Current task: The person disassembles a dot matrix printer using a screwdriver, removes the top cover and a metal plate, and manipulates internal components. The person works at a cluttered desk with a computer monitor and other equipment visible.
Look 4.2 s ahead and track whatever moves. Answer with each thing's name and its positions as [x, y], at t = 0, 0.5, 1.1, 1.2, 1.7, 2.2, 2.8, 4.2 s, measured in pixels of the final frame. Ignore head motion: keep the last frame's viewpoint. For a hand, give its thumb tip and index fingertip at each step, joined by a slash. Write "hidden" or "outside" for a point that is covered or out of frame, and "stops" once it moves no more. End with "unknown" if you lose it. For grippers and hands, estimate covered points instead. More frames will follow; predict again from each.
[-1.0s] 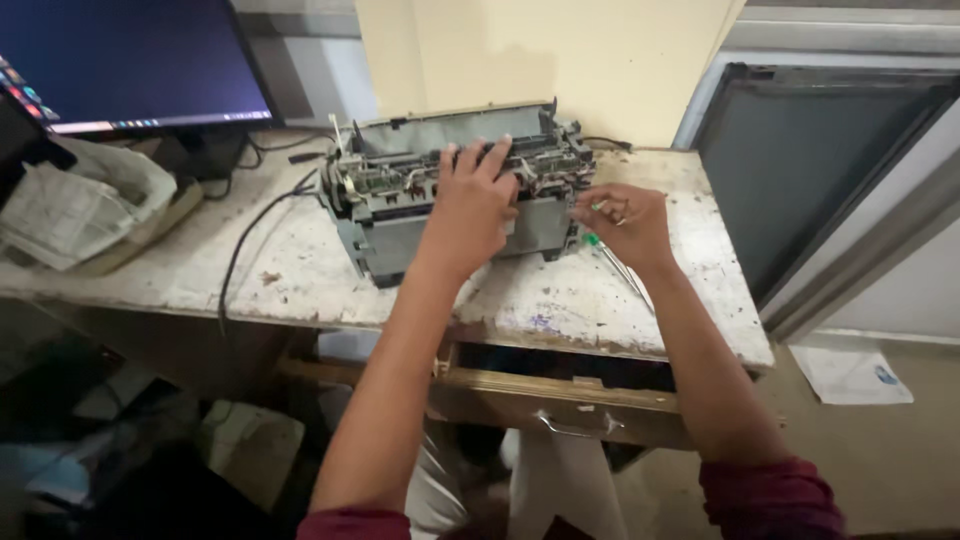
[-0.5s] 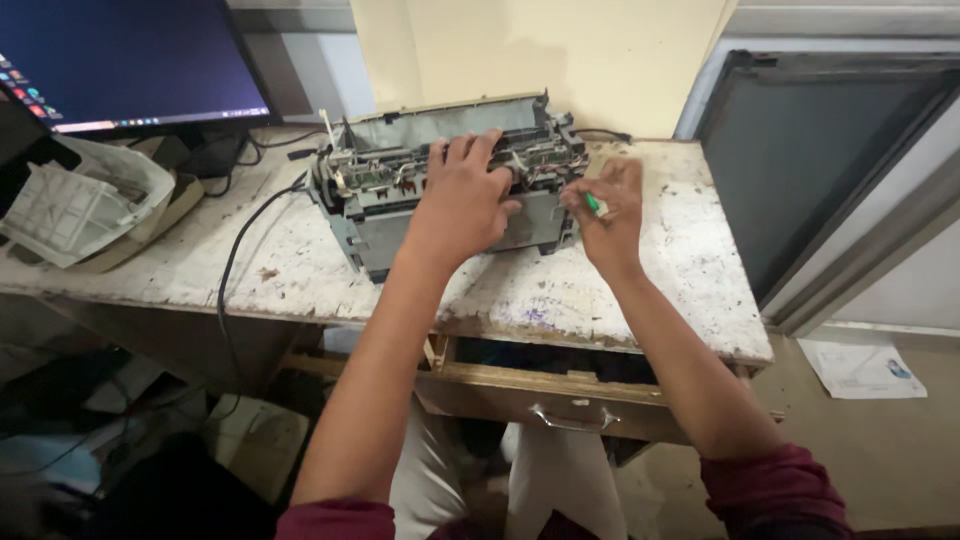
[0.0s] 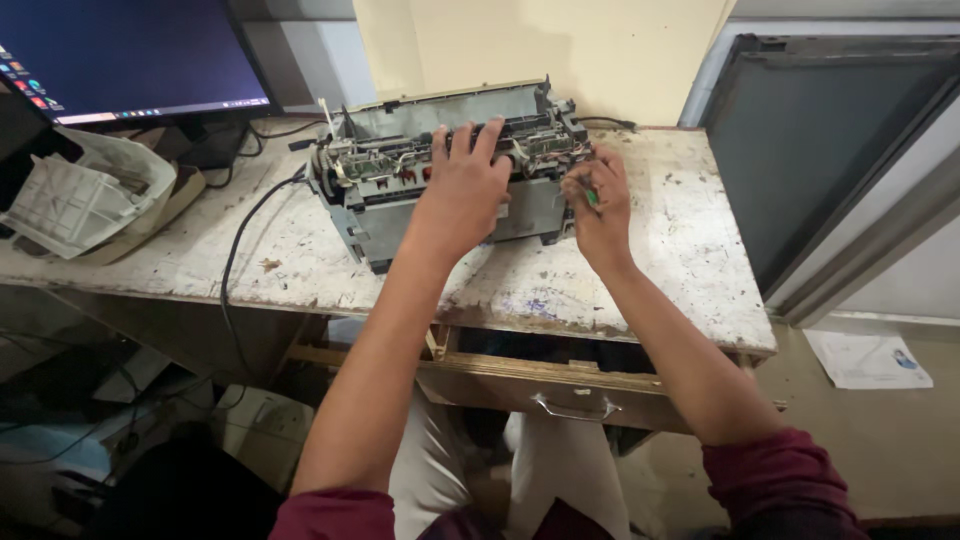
green-handled screwdriver: [590, 193] [589, 195] [594, 188] [595, 191] [586, 197] [603, 232] stops
gray metal cover plate: [462, 219] [462, 219] [462, 219] [462, 219] [462, 219] [465, 219] [472, 215] [672, 211]
left hand: [500, 198]/[496, 175] [499, 200]/[493, 175] [500, 196]/[493, 178] [499, 194]/[490, 178] [330, 265]/[325, 261] [354, 275]/[355, 269] [369, 272]/[360, 268] [378, 267]/[369, 264]
right hand: [566, 185]/[570, 186] [562, 181]/[569, 182] [566, 184]/[568, 181] [567, 186]/[568, 182] [557, 187]/[566, 183] [421, 278]/[394, 217] [410, 245]/[389, 198] [745, 155]/[701, 100]

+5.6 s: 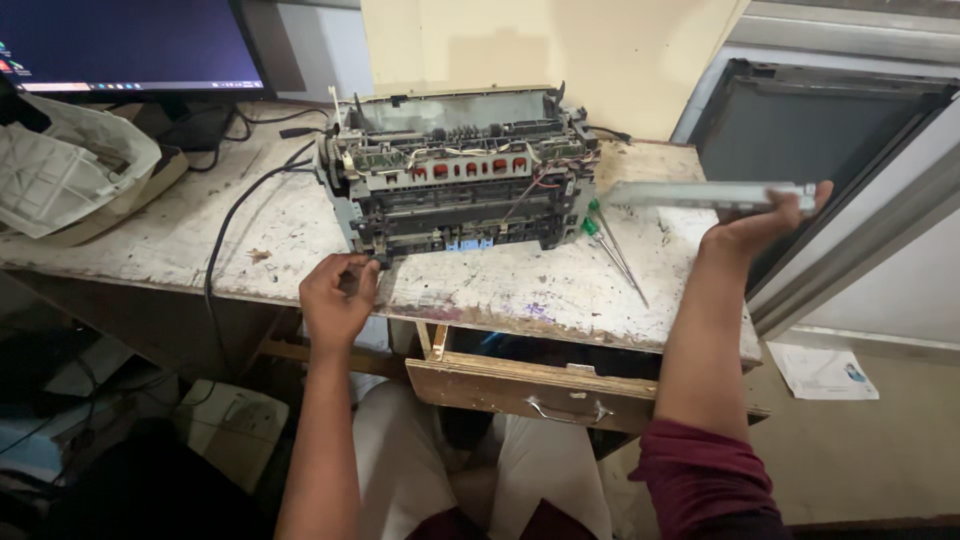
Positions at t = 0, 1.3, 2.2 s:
gray metal cover plate: [708, 197] [670, 242] outside
left hand: [375, 261]/[364, 260] [610, 319]/[602, 336] outside/[42, 177]
right hand: [785, 192]/[830, 177] [749, 169]/[725, 148] [680, 170]/[666, 165]

